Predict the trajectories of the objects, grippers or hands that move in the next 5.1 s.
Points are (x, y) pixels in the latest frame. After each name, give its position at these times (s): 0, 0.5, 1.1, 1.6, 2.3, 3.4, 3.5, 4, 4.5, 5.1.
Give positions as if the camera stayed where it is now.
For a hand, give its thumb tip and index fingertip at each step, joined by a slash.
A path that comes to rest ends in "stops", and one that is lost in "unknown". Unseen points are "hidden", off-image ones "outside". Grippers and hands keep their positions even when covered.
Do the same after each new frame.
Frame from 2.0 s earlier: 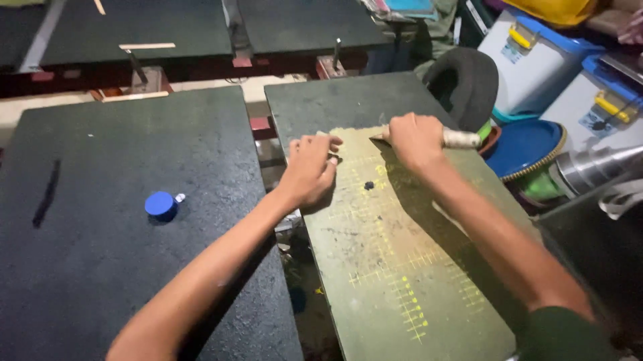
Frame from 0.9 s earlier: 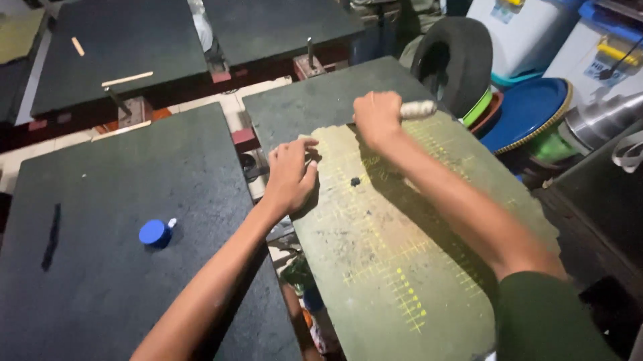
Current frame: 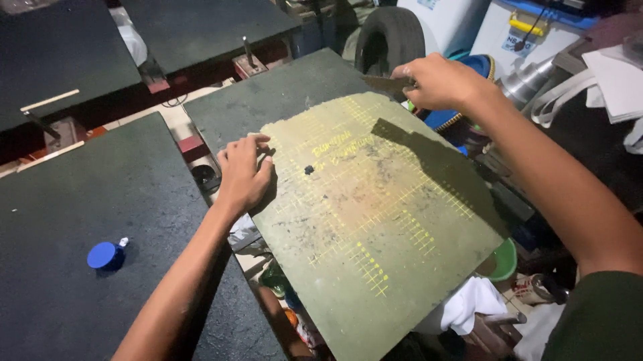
metal scraper with white handle: (414, 88) (454, 117) (440, 99) (444, 98) (445, 100) (435, 96) (437, 97) stops
right hand: (413, 92)/(391, 76) (420, 120)/(427, 122) (408, 105)/(420, 108) (410, 104)/(423, 106) (408, 104)/(423, 108) stops

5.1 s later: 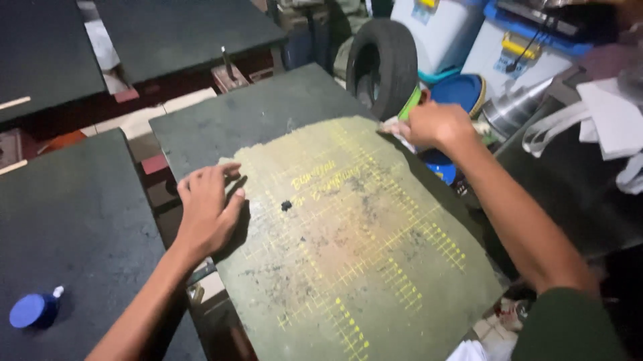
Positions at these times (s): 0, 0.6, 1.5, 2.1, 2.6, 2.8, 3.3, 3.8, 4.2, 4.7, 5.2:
metal scraper with white handle: (435, 127) (433, 129) (423, 122) (428, 130) (427, 132) (412, 117) (405, 111) (443, 138) (441, 132) (437, 129) (435, 135)
left hand: (243, 192)/(241, 169) (241, 190)/(239, 167) (244, 193)/(243, 168) (241, 192)/(239, 167) (242, 194)/(240, 167) (245, 193)/(243, 166) (243, 193)/(242, 167) (243, 193)/(241, 168) (244, 191)/(243, 169) (246, 189)/(248, 176) (247, 186)/(250, 179)
right hand: (397, 128)/(413, 132) (395, 131)/(412, 136) (391, 126)/(406, 133) (388, 131)/(404, 134) (388, 129)/(404, 133) (377, 119)/(391, 120) (368, 111)/(387, 110) (407, 141)/(407, 132) (404, 134)/(415, 115) (393, 122)/(407, 121) (395, 116)/(405, 123)

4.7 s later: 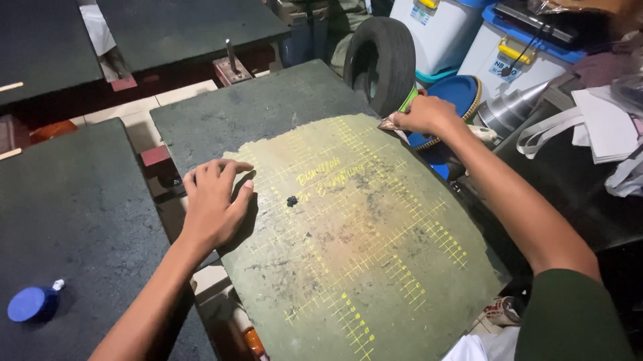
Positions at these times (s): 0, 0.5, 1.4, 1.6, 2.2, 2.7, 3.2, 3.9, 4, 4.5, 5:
metal scraper with white handle: (437, 128) (434, 134) (424, 123) (418, 121) (419, 122) (418, 125) (415, 123) (415, 126) (408, 123) (437, 114) (458, 81)
left hand: (251, 184)/(251, 171) (252, 181)/(254, 174) (251, 181)/(245, 162) (248, 179)/(243, 161) (246, 181)/(242, 160) (250, 181)/(243, 157) (248, 181)/(243, 156) (250, 183)/(244, 157) (250, 183)/(244, 157) (265, 184)/(265, 163) (365, 133)/(369, 124)
right hand: (394, 120)/(407, 120) (396, 114)/(406, 122) (390, 106)/(399, 108) (385, 104)/(394, 108) (386, 107)/(392, 112) (385, 105)/(394, 108) (385, 107)/(394, 111) (385, 103)/(390, 110) (381, 99)/(386, 107) (408, 82)/(420, 80) (434, 43)/(443, 35)

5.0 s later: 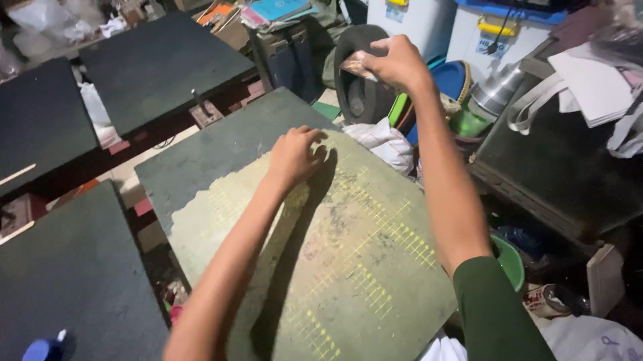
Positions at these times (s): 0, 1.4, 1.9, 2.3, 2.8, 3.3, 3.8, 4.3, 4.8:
metal scraper with white handle: (397, 82) (388, 58) (391, 55) (398, 52) (402, 54) (409, 55) (424, 51) (418, 44) (416, 53)
left hand: (320, 150)/(324, 140) (337, 141)/(338, 137) (348, 157)/(340, 148) (342, 143)/(335, 143) (338, 141)/(336, 136) (339, 143)/(336, 134) (332, 140)/(336, 140) (344, 119)/(338, 118) (342, 122)/(337, 124)
right hand: (359, 54)/(372, 42) (346, 39)/(358, 25) (352, 39)/(362, 20) (355, 35)/(367, 17) (361, 36)/(366, 36) (365, 40)/(371, 25) (381, 35)/(394, 13) (375, 22)/outside (371, 31)/(378, 13)

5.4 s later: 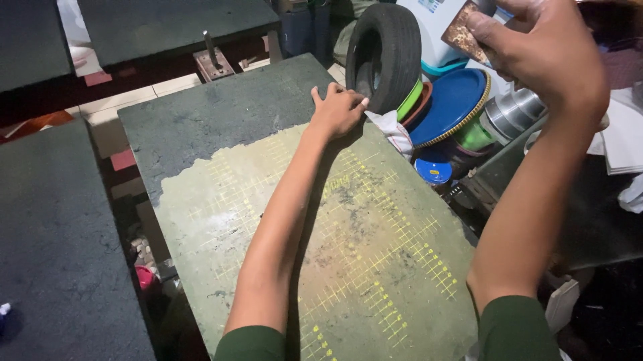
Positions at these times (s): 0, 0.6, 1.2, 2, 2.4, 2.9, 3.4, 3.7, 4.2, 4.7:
metal scraper with white handle: (514, 62) (503, 65) (502, 65) (501, 67) (496, 68) (497, 68) (494, 70) (499, 71) (497, 74) (496, 77)
left hand: (370, 101)/(367, 105) (376, 113)/(376, 102) (382, 113)/(363, 97) (370, 109)/(358, 97) (381, 117)/(357, 96) (373, 114)/(363, 96) (372, 111)/(367, 98) (371, 108)/(368, 93) (384, 119)/(361, 97) (372, 110)/(365, 99)
right hand: (470, 17)/(471, 20) (455, 27)/(456, 13) (456, 27)/(456, 16) (459, 31)/(489, 55) (448, 31)/(449, 26) (456, 31)/(494, 67) (458, 39)/(472, 54) (478, 52)/(463, 41) (447, 35)/(466, 15) (456, 42)/(485, 70)

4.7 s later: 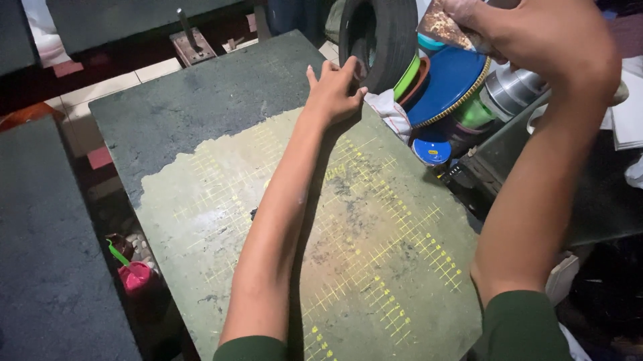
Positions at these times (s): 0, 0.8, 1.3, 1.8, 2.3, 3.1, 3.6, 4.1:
metal scraper with white handle: (504, 50) (508, 50) (505, 48) (502, 47) (501, 46) (514, 50) (530, 56) (425, 185)
left hand: (366, 93)/(359, 80) (363, 101)/(356, 81) (361, 93)/(358, 76) (356, 76)/(354, 76) (366, 94)/(360, 71) (356, 77)/(350, 66) (362, 98)/(369, 68) (345, 56)/(349, 55)
right hand: (459, 11)/(492, 43) (449, 3)/(483, 33) unknown

